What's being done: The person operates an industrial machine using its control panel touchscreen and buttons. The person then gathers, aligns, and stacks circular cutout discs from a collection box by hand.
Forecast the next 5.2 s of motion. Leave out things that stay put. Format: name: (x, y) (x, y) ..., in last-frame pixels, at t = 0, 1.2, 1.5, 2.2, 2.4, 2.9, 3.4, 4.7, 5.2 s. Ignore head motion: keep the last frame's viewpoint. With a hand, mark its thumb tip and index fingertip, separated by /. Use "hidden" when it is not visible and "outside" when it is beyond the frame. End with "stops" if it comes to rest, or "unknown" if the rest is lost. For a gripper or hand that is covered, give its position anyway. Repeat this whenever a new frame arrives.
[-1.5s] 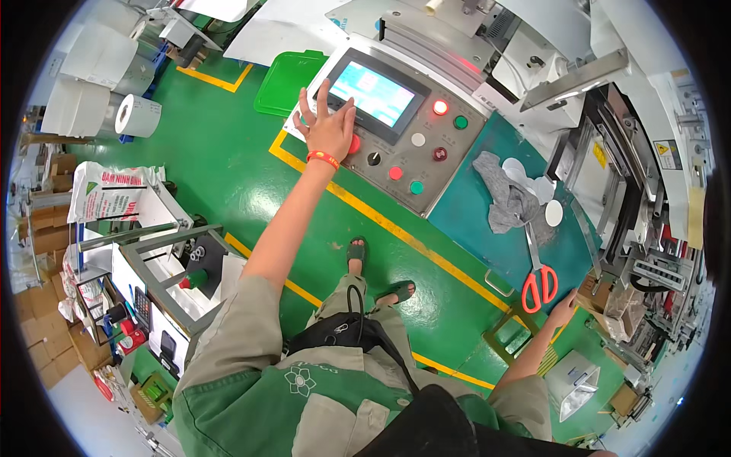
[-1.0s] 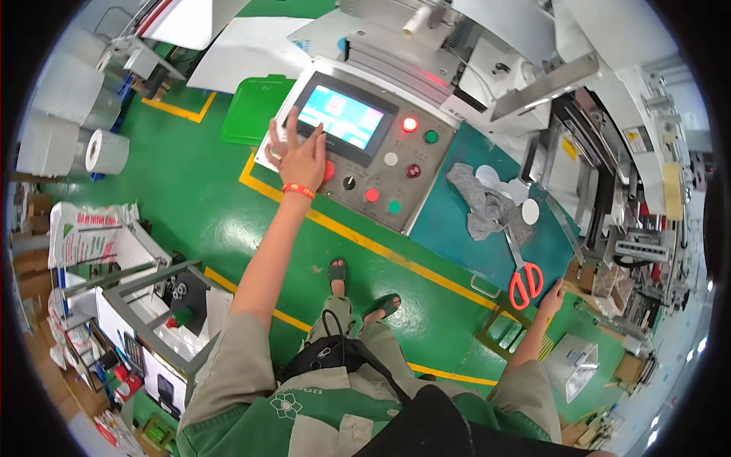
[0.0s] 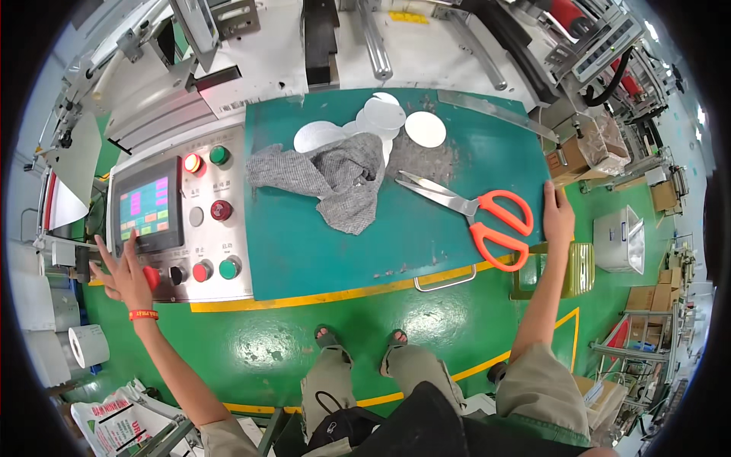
left hand: (126, 247)/(125, 232) (146, 272)/(123, 253) (367, 406)/(378, 406) (279, 370)/(279, 363) (272, 379)/(271, 369) unknown
right hand: (550, 181)/(551, 189) (544, 181)/(543, 190) (537, 184)/(540, 194) (495, 215)/(502, 213) (499, 216)/(498, 212) (507, 229)/(513, 207) (512, 228)/(512, 211) (509, 233)/(508, 212) (518, 237)/(517, 212)

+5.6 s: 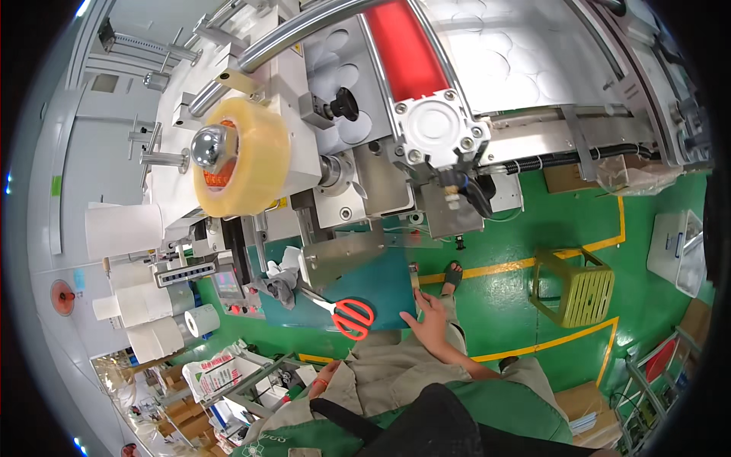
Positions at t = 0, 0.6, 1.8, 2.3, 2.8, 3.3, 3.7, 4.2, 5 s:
right hand: (403, 315)/(418, 291) (404, 316)/(418, 292) (407, 310)/(422, 286) (412, 295)/(427, 270) (416, 292)/(430, 267) (411, 289)/(428, 265) (426, 286)/(443, 264) (424, 285)/(441, 263) (404, 295)/(423, 273)

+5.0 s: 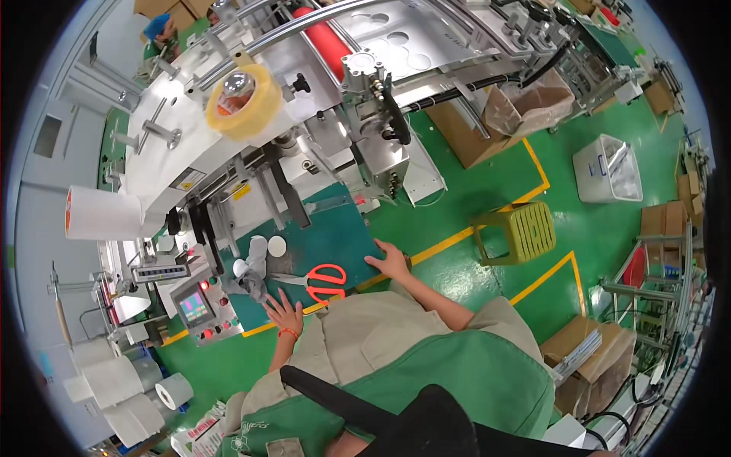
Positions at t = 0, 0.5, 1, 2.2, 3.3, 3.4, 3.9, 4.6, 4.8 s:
right hand: (366, 260)/(376, 238) (367, 258)/(376, 239) (366, 260)/(375, 236) (366, 261)/(376, 236) (383, 215)/(392, 205) (399, 183)/(399, 186) (398, 181)/(397, 188) (388, 200)/(398, 197) (373, 242)/(380, 238)

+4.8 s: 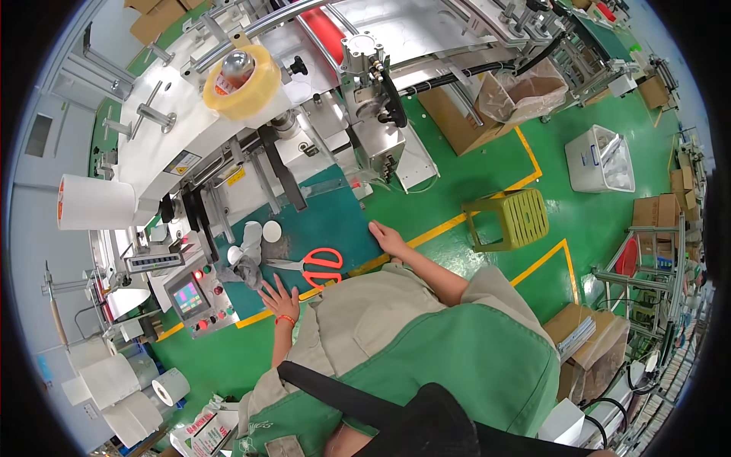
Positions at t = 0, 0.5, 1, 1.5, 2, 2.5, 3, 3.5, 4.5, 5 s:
right hand: (369, 227)/(375, 223) (365, 241)/(375, 226) (364, 243)/(371, 220) (381, 196)/(395, 186) (387, 170)/(391, 175) (386, 171)/(389, 181) (363, 242)/(375, 228) (361, 241)/(372, 228) (361, 242)/(376, 217) (362, 242)/(378, 218)

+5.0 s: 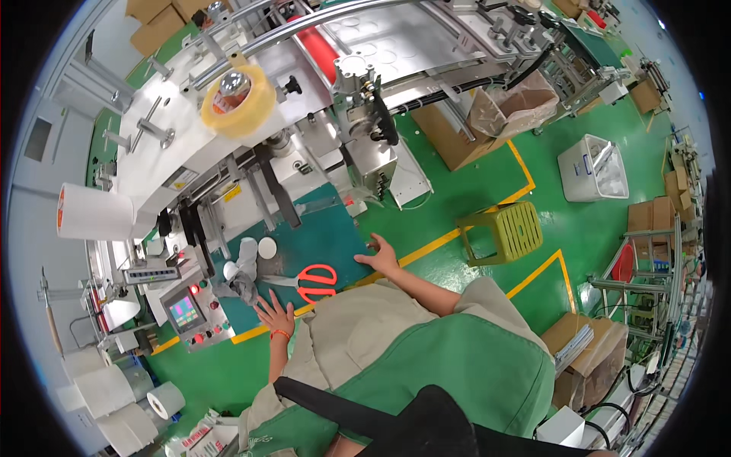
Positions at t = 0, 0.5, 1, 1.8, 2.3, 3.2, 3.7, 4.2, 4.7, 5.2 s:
right hand: (355, 259)/(371, 234) (355, 260)/(364, 239) (357, 263)/(366, 245) (380, 195)/(387, 192) (379, 176)/(383, 181) (369, 230)/(375, 228) (376, 187)/(383, 186) (380, 186)/(387, 189) (378, 184)/(388, 180) (381, 182)/(390, 179)

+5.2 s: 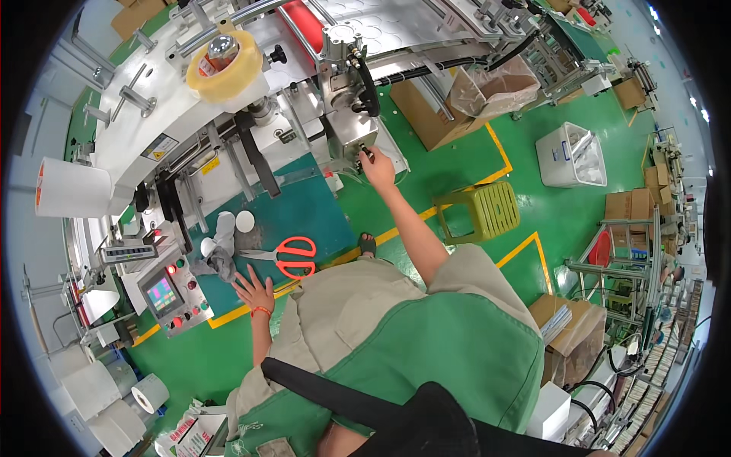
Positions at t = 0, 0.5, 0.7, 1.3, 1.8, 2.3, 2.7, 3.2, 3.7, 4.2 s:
right hand: (361, 155)/(369, 152) (336, 234)/(350, 218) (345, 225)/(359, 211) (354, 224)/(367, 209) (343, 227)/(351, 219) (323, 211)/(336, 194) stops

